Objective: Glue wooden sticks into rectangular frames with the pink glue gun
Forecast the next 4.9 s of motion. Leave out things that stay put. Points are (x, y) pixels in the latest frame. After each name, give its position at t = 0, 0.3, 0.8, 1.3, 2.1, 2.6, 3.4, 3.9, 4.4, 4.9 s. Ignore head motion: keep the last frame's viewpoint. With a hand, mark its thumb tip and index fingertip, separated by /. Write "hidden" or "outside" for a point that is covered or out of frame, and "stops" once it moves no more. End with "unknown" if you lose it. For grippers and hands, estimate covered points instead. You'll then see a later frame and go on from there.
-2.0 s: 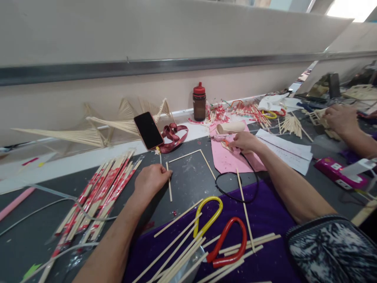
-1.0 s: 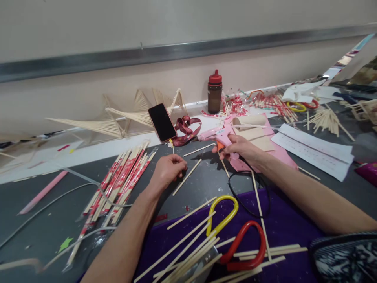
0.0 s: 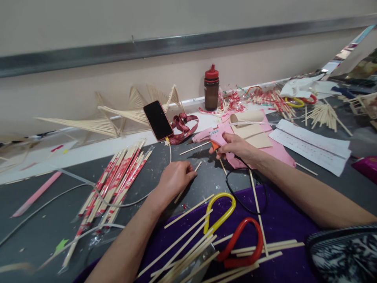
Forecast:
pink glue gun: (216, 135) (215, 137) (217, 135) (222, 127) (214, 135) stops
short wooden stick: (189, 180) (193, 172) (183, 180) (181, 174) (182, 170) (179, 172) stops
left hand: (196, 173)/(192, 176) (192, 172)/(190, 175) (189, 171)/(187, 173) (193, 162)/(189, 162) (187, 156)/(186, 159) (188, 158)/(186, 160) (188, 158)/(185, 160) (188, 159)/(186, 160) stops
right hand: (219, 153)/(219, 145) (218, 154)/(216, 145) (219, 150)/(218, 143) (224, 141)/(225, 135) (214, 146)/(212, 146) (216, 144)/(218, 148) (215, 145)/(218, 150) (215, 146)/(219, 149) (215, 147)/(220, 150) (215, 148)/(220, 152)

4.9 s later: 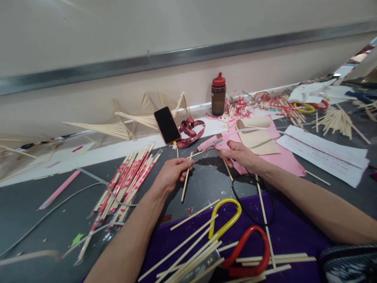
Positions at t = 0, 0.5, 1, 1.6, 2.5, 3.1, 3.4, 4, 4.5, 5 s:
pink glue gun: (221, 141) (221, 141) (221, 142) (220, 142) (231, 127) (255, 135) (251, 136) (263, 136) (262, 134) (254, 136)
right hand: (221, 153)/(226, 157) (221, 153)/(227, 157) (222, 148)/(221, 155) (221, 154)/(221, 153) (235, 136)/(241, 136) (250, 136)/(251, 141) (247, 136)/(249, 141) (266, 133)/(265, 139) (264, 132)/(265, 137) (260, 136)/(261, 140)

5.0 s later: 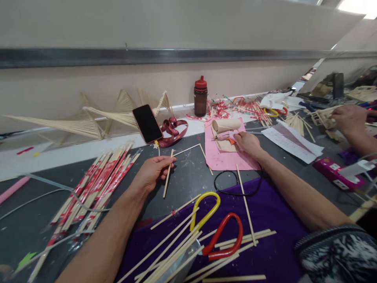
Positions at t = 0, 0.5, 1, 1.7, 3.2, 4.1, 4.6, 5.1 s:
pink glue gun: (232, 136) (224, 135) stops
short wooden stick: (168, 174) (168, 173) (160, 169) (159, 176) (164, 175) stops
L-shaped glued wooden stick frame: (198, 145) (198, 145) (198, 145) (181, 155) (192, 147) (178, 155) stops
left hand: (176, 159)/(177, 161) (175, 158)/(176, 160) (168, 157)/(168, 158) (168, 163)/(165, 166) (172, 161)/(168, 163) stops
right hand: (238, 136)/(238, 140) (228, 137)/(228, 139) (219, 131)/(219, 130) (187, 152)/(186, 152) (191, 139)/(191, 141) (184, 151)/(184, 153) (184, 150)/(183, 151) (183, 149)/(181, 150)

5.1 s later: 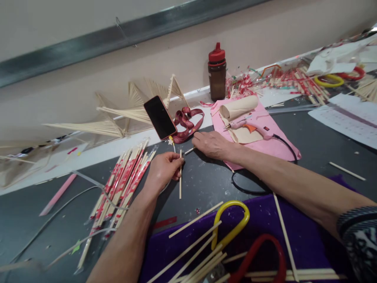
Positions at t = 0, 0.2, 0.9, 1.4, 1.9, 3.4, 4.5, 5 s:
L-shaped glued wooden stick frame: (192, 149) (191, 149) (192, 148) (191, 147) (191, 148) (205, 141) (210, 140) (215, 137)
right hand: (198, 144)/(196, 145) (198, 143)/(196, 143) (197, 142)/(196, 143) (198, 143)/(196, 143) (198, 143)/(196, 143) (202, 131)/(201, 133) (214, 140)/(212, 135) (223, 136)/(220, 133)

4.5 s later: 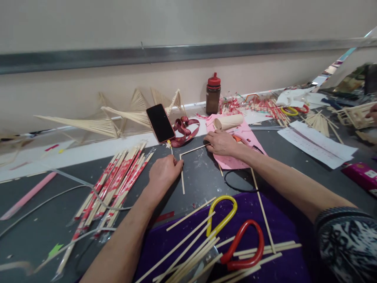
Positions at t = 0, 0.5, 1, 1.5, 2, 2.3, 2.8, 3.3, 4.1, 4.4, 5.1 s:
left hand: (182, 161)/(175, 167) (182, 160)/(175, 167) (181, 163)/(176, 168) (174, 154)/(174, 153) (181, 154)/(178, 154) (181, 154)/(177, 153) (179, 154)/(177, 155) (180, 154)/(178, 155) (180, 155)/(178, 156) (179, 153)/(177, 157) (179, 157)/(177, 159)
right hand: (209, 146)/(207, 142) (217, 144)/(213, 141) (215, 147)/(213, 147) (214, 145)/(208, 143) (222, 129)/(212, 124) (220, 126)/(214, 122) (216, 145)/(216, 146) (210, 146)/(214, 148) stops

